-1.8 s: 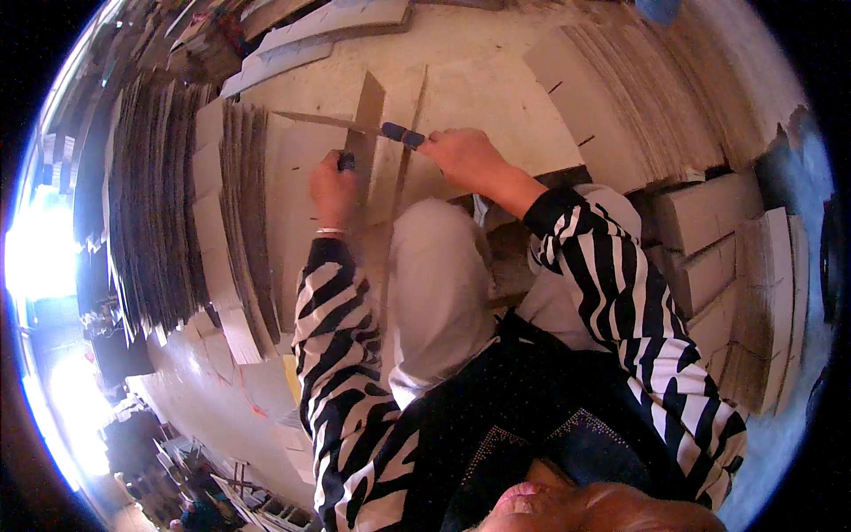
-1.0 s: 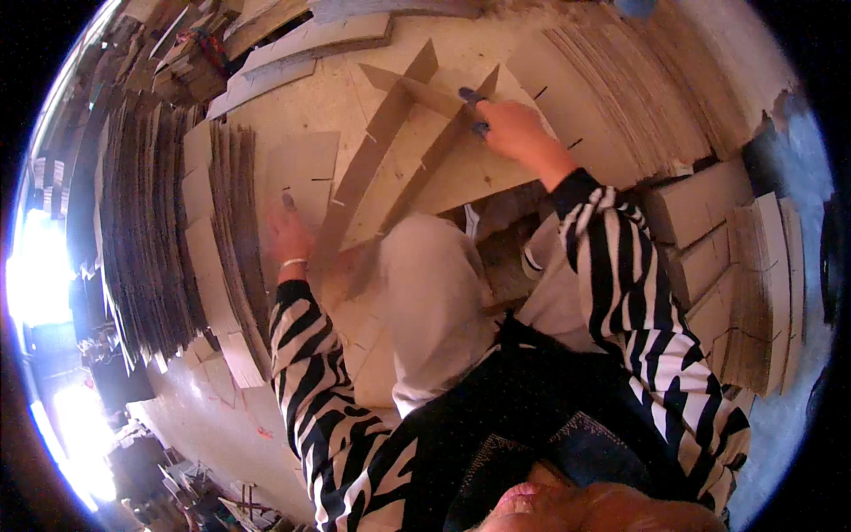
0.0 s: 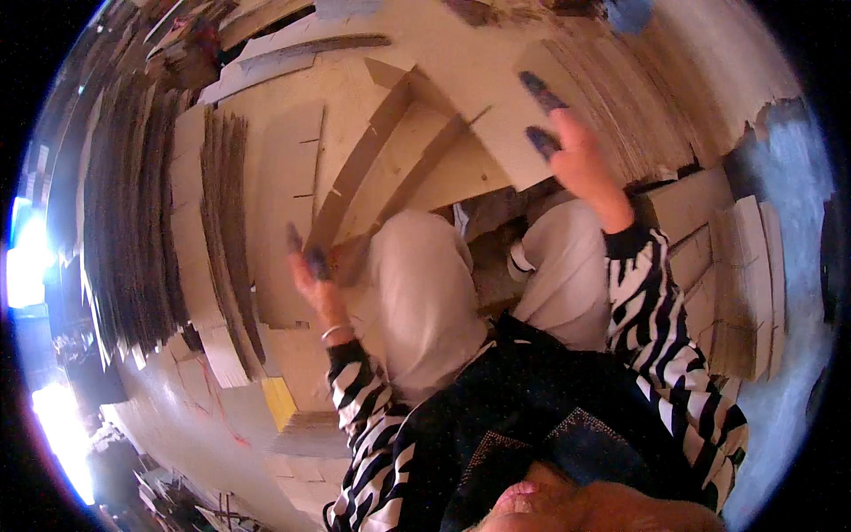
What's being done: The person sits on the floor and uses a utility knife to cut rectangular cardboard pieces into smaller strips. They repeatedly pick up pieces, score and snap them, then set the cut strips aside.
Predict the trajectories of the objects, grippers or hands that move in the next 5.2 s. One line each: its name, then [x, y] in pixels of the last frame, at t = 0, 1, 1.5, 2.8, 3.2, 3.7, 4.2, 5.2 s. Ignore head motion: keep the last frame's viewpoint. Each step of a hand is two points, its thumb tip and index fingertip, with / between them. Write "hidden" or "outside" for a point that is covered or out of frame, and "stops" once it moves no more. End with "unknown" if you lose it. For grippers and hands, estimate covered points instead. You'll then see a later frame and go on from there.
long slotted cardboard strip: [356, 166] [358, 118] [395, 95] [361, 141] [367, 137] [370, 130] [377, 128] [427, 110]
long slotted cardboard strip: [419, 170] [419, 170] [464, 112] [432, 163] [432, 163] [432, 163] [432, 163] [461, 132]
short slotted cardboard strip: [436, 96] [436, 96] [436, 96] hidden hidden hidden hidden [479, 57]
short slotted cardboard strip: [485, 100] [371, 143] [398, 124] [393, 188] [393, 188] [393, 188] [393, 188] [438, 177]
short slotted cardboard strip: hidden hidden hidden [447, 87] [413, 96] [416, 116] [425, 126] [447, 113]
short slotted cardboard strip: hidden hidden hidden hidden [540, 98] [467, 77] [467, 77] [523, 51]
left hand: [313, 251]/[297, 234] [325, 166]/[317, 153] [401, 179]/[404, 164] [351, 145]/[349, 140] [355, 144]/[354, 132] [353, 149]/[349, 142] [356, 153]/[355, 141] [430, 152]/[413, 135]
right hand: [536, 133]/[541, 110] [425, 166]/[412, 155] [462, 162]/[452, 152] [513, 86]/[520, 90] [496, 104]/[495, 85] [489, 149]/[476, 138] [535, 112]/[532, 100] [542, 87]/[545, 73]

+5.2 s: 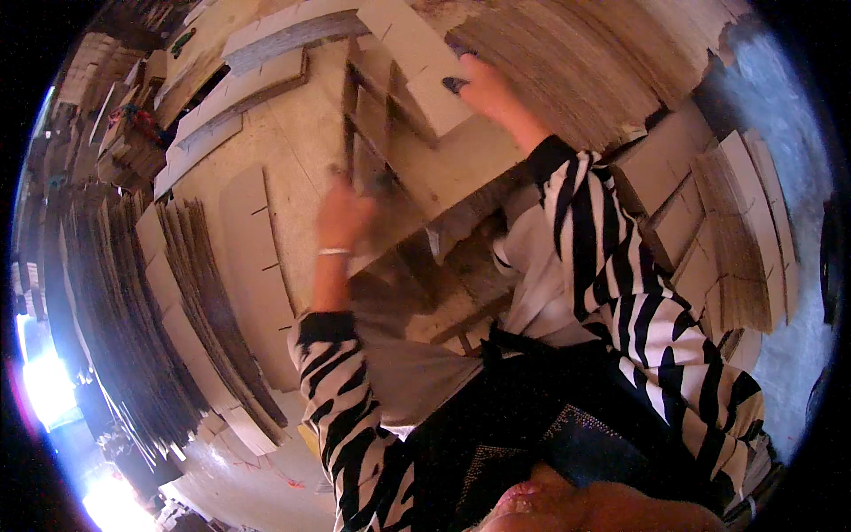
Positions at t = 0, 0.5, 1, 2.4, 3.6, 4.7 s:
long slotted cardboard strip: [351, 153] [287, 237] hidden hidden hidden hidden
short slotted cardboard strip: [419, 60] [349, 78] [323, 118] [310, 188] [304, 198] [330, 115]
long slotted cardboard strip: hidden hidden [183, 338] [347, 244] [339, 248] [331, 251]
long slotted cardboard strip: hidden hidden hidden [252, 292] [293, 251] [314, 229]
left hand: [367, 194]/[348, 181] [283, 233]/[262, 200] [217, 369]/[199, 350] [332, 225]/[341, 216] [273, 241]/[277, 229] [287, 325]/[278, 310]
right hand: [457, 84]/[456, 68] [396, 91]/[399, 62] [400, 125]/[393, 103] [386, 177]/[373, 172] [374, 188]/[360, 185] [552, 101]/[559, 86]

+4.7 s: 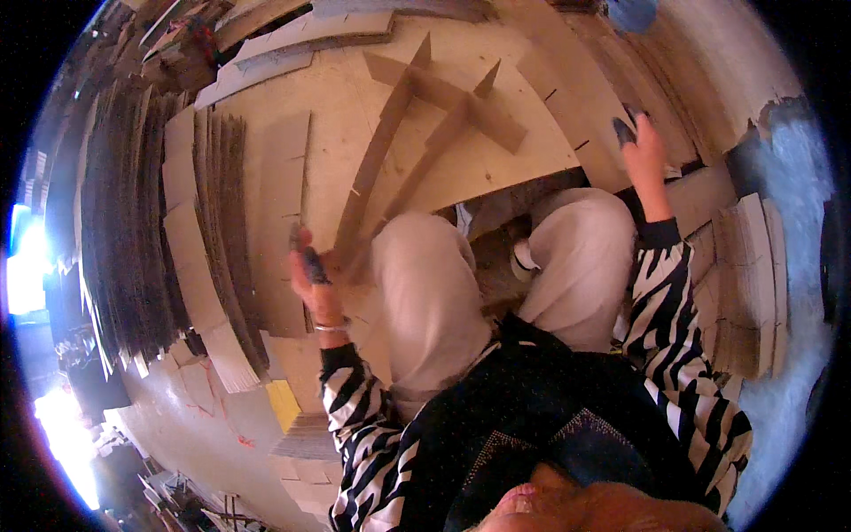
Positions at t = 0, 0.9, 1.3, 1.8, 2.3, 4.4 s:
long slotted cardboard strip: [423, 162] [423, 162] [423, 162] [397, 165] [419, 166] [493, 119]
long slotted cardboard strip: [368, 166] [340, 171] [344, 160] [338, 159] [338, 159] [360, 137]
short slotted cardboard strip: [585, 86] [364, 132] [376, 129] [376, 121] [381, 125] [398, 150]
left hand: [307, 251]/[302, 234] [327, 192]/[321, 175] [330, 174]/[327, 167] [374, 191]/[370, 182] [390, 193]/[391, 181] [335, 154]/[330, 142]
right hand: [619, 128]/[629, 118] [435, 147]/[424, 130] [441, 142]/[425, 131] [433, 133]/[422, 121] [443, 139]/[432, 129] [482, 155]/[473, 146]

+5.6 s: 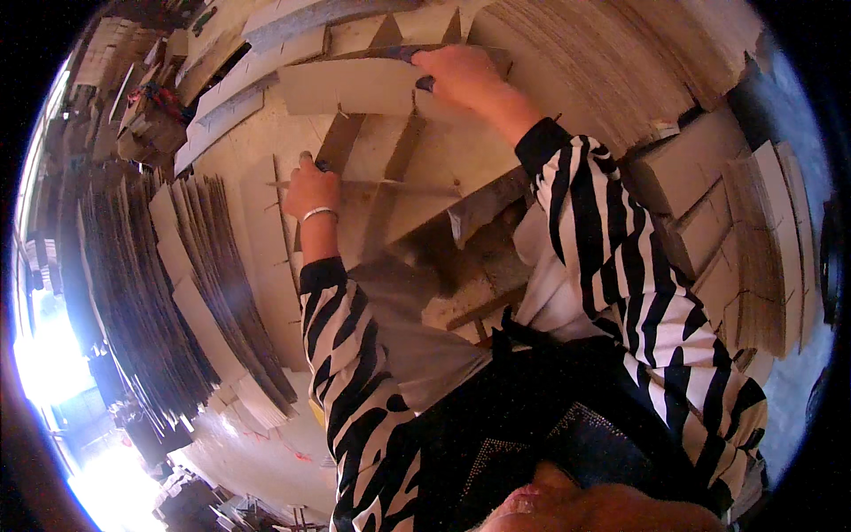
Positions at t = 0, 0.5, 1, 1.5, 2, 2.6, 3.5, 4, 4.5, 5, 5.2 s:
short slotted cardboard strip: [396, 53] [396, 53] [413, 46] hidden hidden hidden hidden hidden hidden hidden hidden
long slotted cardboard strip: [399, 160] [399, 160] [401, 164] [207, 298] hidden hidden hidden hidden hidden hidden hidden
long slotted cardboard strip: [335, 146] [345, 135] [356, 155] [242, 213] hidden hidden hidden hidden hidden hidden hidden
short slotted cardboard strip: [366, 185] [366, 185] [369, 204] hidden hidden hidden hidden hidden hidden hidden hidden
short slotted cardboard strip: [372, 88] [383, 104] [379, 123] hidden hidden hidden hidden hidden hidden hidden hidden
long slotted cardboard strip: hidden hidden hidden hidden [205, 295] [269, 248] [361, 217] [374, 207] [356, 230] [370, 218] [375, 200]
long slotted cardboard strip: hidden hidden hidden hidden hidden hidden [268, 269] [265, 253] [298, 256] [327, 224] [333, 208]
short slotted cardboard strip: hidden hidden hidden [520, 81] [525, 77] [380, 106] [326, 166] [362, 134] [307, 186] [344, 166] [375, 118]
left hand: [321, 172]/[307, 156] [335, 160]/[329, 152] [347, 191]/[334, 159] [244, 240]/[226, 212] [242, 325]/[220, 314] [288, 234]/[269, 229] [348, 202]/[355, 190] [285, 235]/[266, 232] [285, 232]/[279, 223] [298, 211]/[295, 205] [298, 239]/[266, 227]
right hand: [437, 83]/[421, 70] [440, 109]/[431, 105] [414, 148]/[399, 137] [583, 122]/[584, 95] [592, 110]/[596, 90] [456, 115]/[447, 98] [409, 165]/[391, 160] [433, 151]/[417, 139] [387, 189]/[369, 188] [420, 158]/[402, 151] [441, 130]/[429, 117]

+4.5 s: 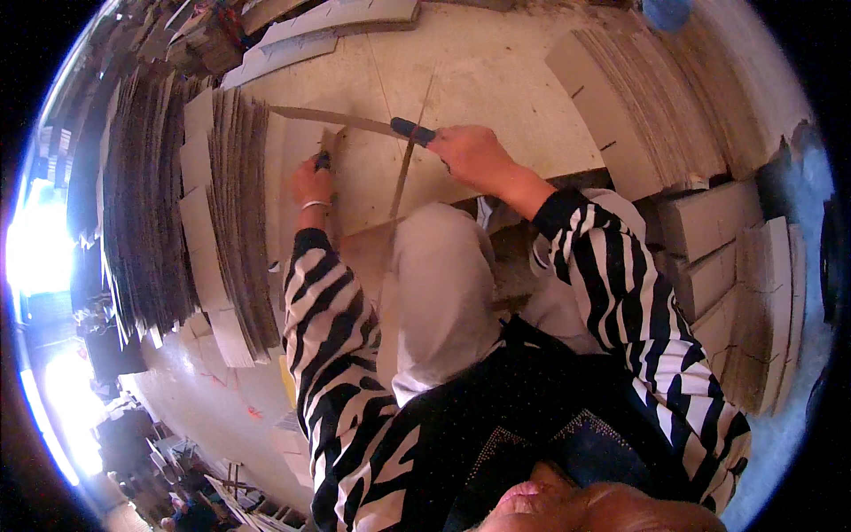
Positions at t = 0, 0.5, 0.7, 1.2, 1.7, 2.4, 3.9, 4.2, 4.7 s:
long slotted cardboard strip: [400, 186] [426, 175] [439, 157] [473, 119] stops
long slotted cardboard strip: [326, 199] [365, 176] [387, 157] [393, 151] [393, 151] [380, 138] [391, 89] [401, 104] [416, 92]
short slotted cardboard strip: [372, 126] [414, 120] [456, 88] [492, 56] stops
short slotted cardboard strip: hidden hidden hidden [593, 106] [568, 75] [378, 148] [419, 134] [422, 155] [428, 168]
left hand: [320, 173]/[316, 163] [342, 155]/[339, 149] [330, 183]/[301, 163] [321, 191]/[297, 183] [329, 232]/[325, 215] [358, 149]/[356, 140] [356, 149]/[353, 141] [354, 158]/[353, 150] [359, 131]/[345, 109]
right hand: [442, 157]/[425, 151] [480, 140]/[465, 128] [506, 122]/[498, 107] [636, 158]/[639, 135] [625, 118]/[628, 108] [466, 130]/[461, 119] [487, 169]/[474, 158] [488, 186]/[476, 174] [633, 151]/[639, 129]

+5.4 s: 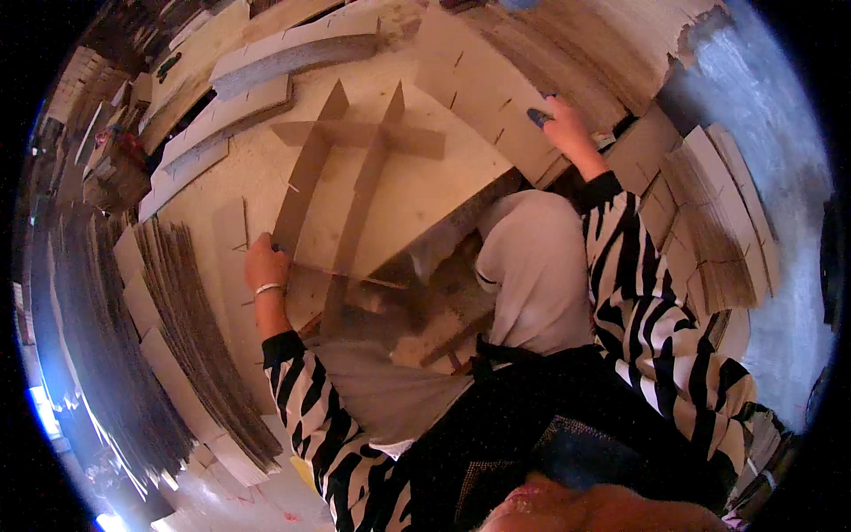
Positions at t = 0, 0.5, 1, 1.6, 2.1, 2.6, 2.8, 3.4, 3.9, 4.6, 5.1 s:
long slotted cardboard strip: [362, 197] [362, 197] [362, 197] [346, 184] [127, 291] hidden hidden hidden hidden hidden hidden
long slotted cardboard strip: [298, 193] [280, 233] [287, 221] [342, 183] [119, 293] hidden hidden hidden hidden hidden hidden
short slotted cardboard strip: [359, 134] [359, 134] [359, 134] [335, 118] hidden hidden hidden hidden hidden hidden hidden
short slotted cardboard strip: [485, 93] [311, 178] [316, 201] hidden hidden hidden hidden hidden hidden hidden hidden
short slotted cardboard strip: hidden hidden hidden hidden [481, 110] [474, 63] [386, 88] [421, 74] [280, 208] [326, 203] [310, 194]
long slotted cardboard strip: hidden hidden hidden hidden hidden [168, 374] [232, 318] [243, 299] [317, 271] [356, 263] [348, 277]
long slotted cardboard strip: hidden hidden hidden hidden hidden hidden hidden hidden [258, 318] [258, 318] [300, 304]
left hand: [275, 252]/[271, 247] [272, 254]/[267, 244] [275, 253]/[270, 248] [358, 242]/[334, 208] [171, 330]/[142, 304] [202, 367]/[185, 358] [234, 308]/[218, 298] [253, 290]/[247, 289] [300, 263]/[302, 253] [308, 259]/[297, 255] [314, 319]/[306, 303]
right hand: [544, 113]/[543, 95] [379, 169]/[375, 147] [389, 209]/[372, 202] [383, 179]/[373, 171] [551, 134]/[551, 119] [549, 108]/[544, 94] [497, 106]/[488, 87] [479, 112]/[476, 100] [361, 217]/[348, 213] [381, 208]/[366, 202] [384, 204]/[369, 200]

